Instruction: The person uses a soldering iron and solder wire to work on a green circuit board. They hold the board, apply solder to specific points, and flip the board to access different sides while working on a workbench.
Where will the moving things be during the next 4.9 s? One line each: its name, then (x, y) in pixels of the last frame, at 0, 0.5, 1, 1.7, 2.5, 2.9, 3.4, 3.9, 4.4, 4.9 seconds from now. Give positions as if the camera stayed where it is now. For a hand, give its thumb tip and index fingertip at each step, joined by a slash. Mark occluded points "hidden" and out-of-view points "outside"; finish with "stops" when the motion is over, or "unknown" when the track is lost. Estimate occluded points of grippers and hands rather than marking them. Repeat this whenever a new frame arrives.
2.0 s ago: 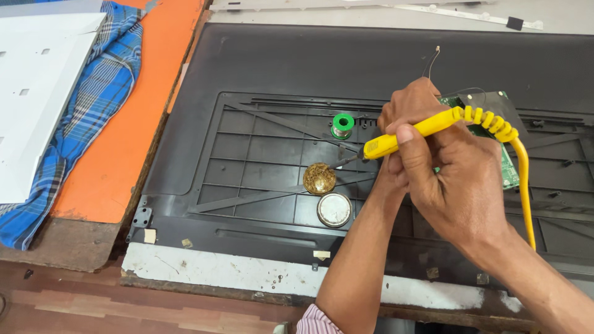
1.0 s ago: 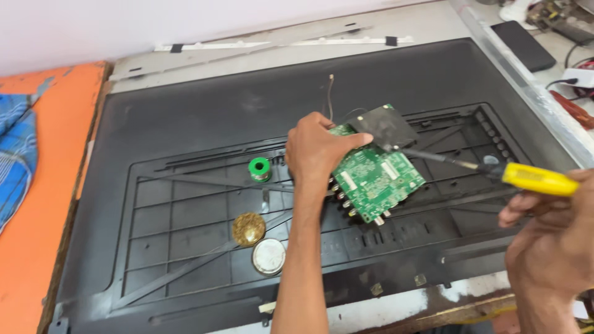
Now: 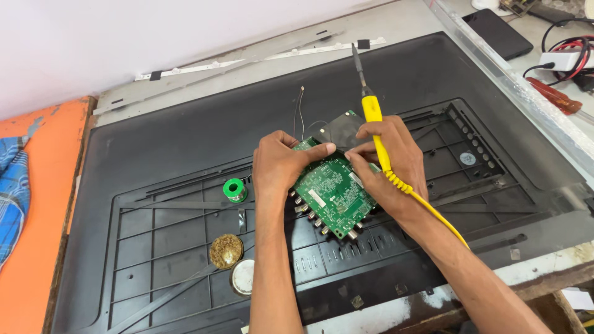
yellow soldering iron: (371, 109) (375, 107) (370, 105) (367, 107) (367, 107) (373, 106) (375, 109) (399, 109) (407, 112) (408, 112)
green circuit board with black sheet: (339, 178) (337, 176) (336, 176) (335, 176) (335, 179) (336, 177) (335, 176) (344, 165) (346, 163) (349, 162)
left hand: (334, 150)/(298, 151) (330, 147)/(313, 158) (335, 148)/(322, 150) (332, 154)/(306, 154) (331, 157)/(301, 143) (331, 157)/(307, 139) (331, 154)/(313, 143) (340, 144)/(324, 124) (344, 149)/(325, 123) (351, 157)/(325, 122)
right hand: (352, 154)/(361, 134) (352, 151)/(365, 128) (349, 154)/(362, 129) (346, 154)/(358, 130) (344, 155)/(356, 127) (346, 156)/(361, 129) (348, 161)/(363, 131) (366, 149)/(388, 135) (370, 152)/(395, 142) (371, 153)/(397, 141)

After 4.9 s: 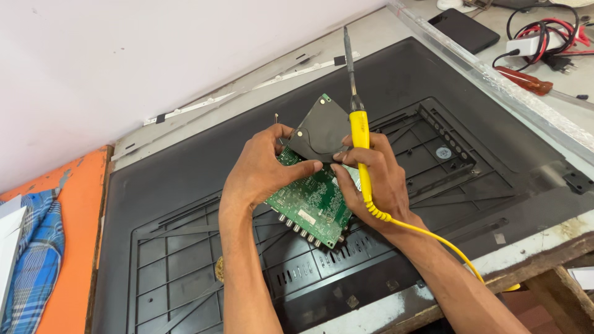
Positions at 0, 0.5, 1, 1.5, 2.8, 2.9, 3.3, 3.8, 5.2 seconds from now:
yellow soldering iron: (359, 125) (369, 126) (427, 245) (400, 231) (392, 228) (392, 228) (394, 226) (395, 227) (397, 222)
left hand: (319, 172)/(295, 143) (319, 167)/(299, 154) (317, 163)/(299, 156) stops
right hand: (335, 166)/(350, 154) (341, 170)/(359, 151) (454, 247)/(436, 233) (417, 234)/(404, 217) (403, 233)/(393, 215) (402, 233)/(392, 216) (406, 231)/(395, 217) (407, 233)/(396, 218) (410, 227)/(398, 213)

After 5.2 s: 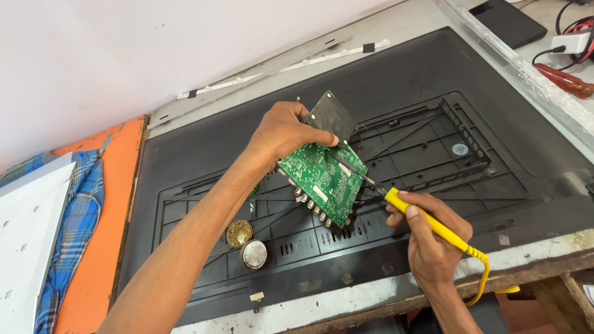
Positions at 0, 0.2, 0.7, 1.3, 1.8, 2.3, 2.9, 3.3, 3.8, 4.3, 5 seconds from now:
right hand: (412, 209)/(402, 194) (416, 202)/(406, 189) (413, 206)/(403, 192) (410, 203)/(403, 193) (407, 205)/(403, 192) (413, 201)/(406, 192) (414, 201)/(408, 192) (407, 208)/(403, 199) (411, 205)/(406, 196) (412, 206)/(407, 197) (419, 197)/(411, 188)

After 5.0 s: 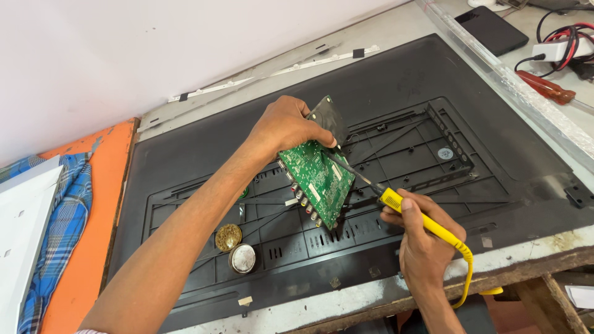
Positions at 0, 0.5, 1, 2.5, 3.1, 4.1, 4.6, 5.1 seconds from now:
yellow soldering iron: (394, 201) (395, 203) (396, 202) (396, 204) (444, 229) (404, 131) (408, 129) (381, 132)
green circuit board with black sheet: (319, 165) (320, 165) (322, 164) (324, 162) (329, 162) (366, 159) (364, 155) (332, 165)
left hand: (329, 146)/(307, 133) (328, 145)/(308, 133) (334, 143)/(311, 130) (335, 144)/(312, 130) (344, 143)/(317, 127) (362, 109)/(348, 131) (380, 185)/(344, 145) (335, 155)/(332, 146)
right hand: (407, 199)/(400, 191) (406, 200)/(399, 191) (409, 199)/(401, 192) (408, 201)/(400, 194) (473, 230)/(448, 226) (371, 150)/(387, 135) (386, 151)/(401, 135) (340, 165)/(363, 142)

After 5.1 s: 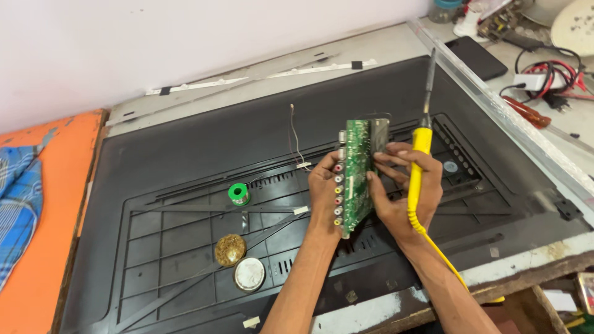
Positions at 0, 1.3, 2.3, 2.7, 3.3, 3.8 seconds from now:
yellow soldering iron: (421, 144) (440, 147) (443, 136) (448, 132) stops
green circuit board with black sheet: (360, 173) (343, 174) (348, 187) (353, 185) (359, 186) (357, 189)
left hand: (359, 163)/(357, 153) (316, 177)/(332, 170) (322, 181)/(335, 176) (328, 185)/(340, 182) (338, 188)/(348, 182) (335, 186)/(344, 180)
right hand: (370, 174)/(404, 153) (383, 172)/(427, 158) (363, 189)/(425, 147) (382, 175)/(433, 146) (367, 193)/(431, 148) (382, 177)/(434, 151)

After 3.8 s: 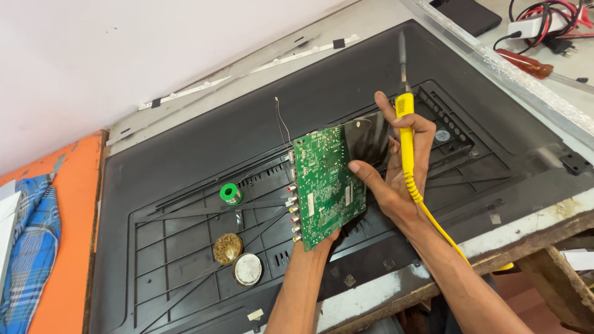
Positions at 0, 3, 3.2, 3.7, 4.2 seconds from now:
yellow soldering iron: (405, 109) (426, 176) (408, 153) (395, 108) (403, 106)
green circuit board with black sheet: (334, 179) (347, 188) (344, 180) (335, 169) (337, 169)
left hand: (318, 178)/(327, 170) (331, 173)/(340, 170) (336, 168)/(346, 163) (326, 160)/(338, 154) (327, 162)/(339, 157)
right hand: (350, 165)/(397, 132) (373, 172)/(405, 148) (360, 168)/(401, 134) (350, 153)/(394, 123) (360, 150)/(398, 122)

